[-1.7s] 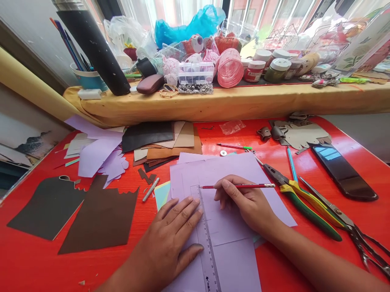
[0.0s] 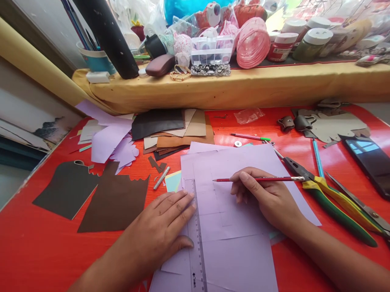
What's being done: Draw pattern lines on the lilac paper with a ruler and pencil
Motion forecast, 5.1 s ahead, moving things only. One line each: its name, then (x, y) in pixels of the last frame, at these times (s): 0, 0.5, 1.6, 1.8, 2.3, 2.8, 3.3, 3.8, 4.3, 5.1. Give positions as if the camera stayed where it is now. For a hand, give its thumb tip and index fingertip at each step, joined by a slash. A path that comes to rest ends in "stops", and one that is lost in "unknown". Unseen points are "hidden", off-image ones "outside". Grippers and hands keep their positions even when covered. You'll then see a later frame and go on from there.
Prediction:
red pencil: (258, 179) (258, 179) (258, 179) (258, 179) (254, 183) (233, 175) (230, 179) stops
right hand: (239, 171)/(232, 186) (238, 171)/(232, 184) (239, 172)/(231, 184) (239, 172)/(230, 184) (236, 175)/(229, 190) (214, 168)/(209, 182) (212, 172)/(208, 184) (211, 171)/(208, 185) (212, 171)/(207, 185) (211, 170)/(209, 188)

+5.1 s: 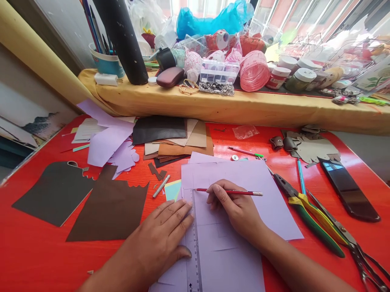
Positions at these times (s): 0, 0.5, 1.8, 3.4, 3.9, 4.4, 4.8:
red pencil: (228, 192) (227, 192) (249, 230) (232, 210) (233, 210) (241, 221) (239, 216)
clear plastic ruler: (191, 246) (191, 246) (205, 267) (211, 228) stops
small dark snap button: hidden hidden hidden hidden hidden (225, 159) (230, 173)
left hand: (190, 244)/(195, 216) (190, 243)/(195, 216) (198, 268)/(210, 247) (214, 90)/(213, 79) (215, 83)/(213, 71) (228, 163)/(228, 153) (232, 178)/(232, 167)
right hand: (213, 184)/(210, 199) (213, 184)/(210, 201) (228, 223)/(217, 221) (225, 216)/(215, 217) (225, 217)/(215, 216) (228, 215)/(218, 220) (229, 215)/(218, 219)

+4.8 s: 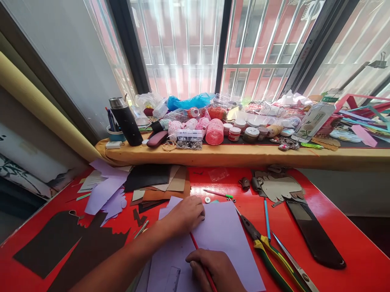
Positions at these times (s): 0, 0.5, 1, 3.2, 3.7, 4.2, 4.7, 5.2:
red pencil: (203, 262) (201, 257) (199, 254) (199, 251) (198, 250) (198, 250) (199, 252) (207, 267)
small dark snap button: hidden hidden hidden hidden hidden hidden (178, 141) (187, 207)
left hand: (206, 220)/(207, 209) (183, 162)/(182, 154) unknown

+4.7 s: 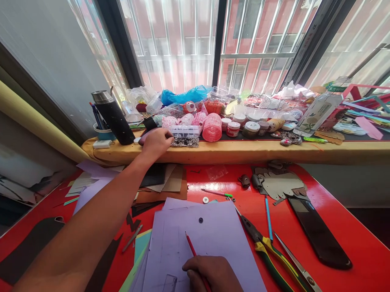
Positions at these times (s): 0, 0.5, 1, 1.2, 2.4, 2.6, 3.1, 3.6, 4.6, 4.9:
red pencil: (197, 260) (205, 279) (201, 286) (207, 281) (203, 248) stops
small dark snap button: (200, 220) (200, 220) (200, 220) (200, 220) (201, 223) (201, 219) (171, 269) (168, 274) (173, 278) (173, 280)
small dark snap button: (173, 138) (182, 211) (172, 251) (167, 263) (173, 266) (172, 266) (172, 269) (169, 273) (172, 280) (172, 281)
left hand: (177, 136)/(173, 132) (185, 210)/(177, 212) (173, 257)/(178, 240) (169, 272)/(175, 249) (174, 267)/(178, 256) (174, 267)/(178, 258) (174, 271)/(176, 261) (170, 275)/(176, 263) (171, 285)/(177, 273) (173, 284)/(178, 277)
right hand: (191, 272)/(180, 272) (191, 270)/(185, 283) (200, 268)/(191, 266) (210, 270)/(199, 259) (204, 224)/(205, 220) (204, 221)/(205, 220) (176, 266)/(172, 273) (176, 273)/(172, 276) (180, 277)/(176, 278) (180, 277)/(176, 286)

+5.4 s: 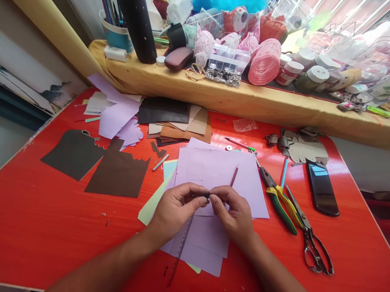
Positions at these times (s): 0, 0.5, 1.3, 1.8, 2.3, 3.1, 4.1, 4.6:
small dark snap button: (208, 195) (208, 196) (208, 199) (211, 200) (210, 200) (211, 204) stops
small dark snap button: (206, 195) (206, 196) (206, 199) (209, 201) stops
left hand: (210, 198)/(209, 192) (209, 198)/(208, 193) (206, 197)/(207, 198) (210, 203)/(211, 200) (209, 203)/(211, 198) (207, 205)/(213, 200) stops
right hand: (212, 195)/(209, 197) (211, 196)/(208, 198) (210, 198)/(207, 202) (211, 200)/(212, 203) (210, 200)/(210, 202) (212, 202)/(207, 204) (213, 202)/(208, 207) (212, 202)/(209, 207)

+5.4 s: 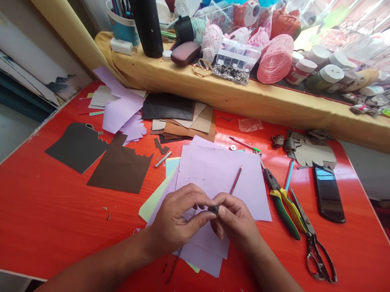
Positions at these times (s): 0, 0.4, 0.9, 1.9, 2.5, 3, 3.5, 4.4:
small dark snap button: (215, 209) (215, 210) (215, 210) (220, 210) (257, 182) (268, 162) (264, 161) (265, 156)
small dark snap button: (212, 208) (212, 210) (212, 209) (222, 212) (247, 183) (256, 150) (252, 148) (258, 152)
left hand: (213, 212)/(217, 206) (213, 213)/(216, 207) (212, 212)/(214, 207) (215, 210)/(225, 210) (241, 185)/(239, 180) (259, 152)/(254, 146) (256, 151)/(252, 144) (222, 203)/(233, 186)
right hand: (218, 208)/(209, 212) (218, 208)/(210, 212) (216, 208)/(210, 212) (222, 210)/(215, 210) (259, 181)/(254, 185) (273, 164)/(269, 166) (270, 162)/(266, 164) (266, 163)/(260, 166)

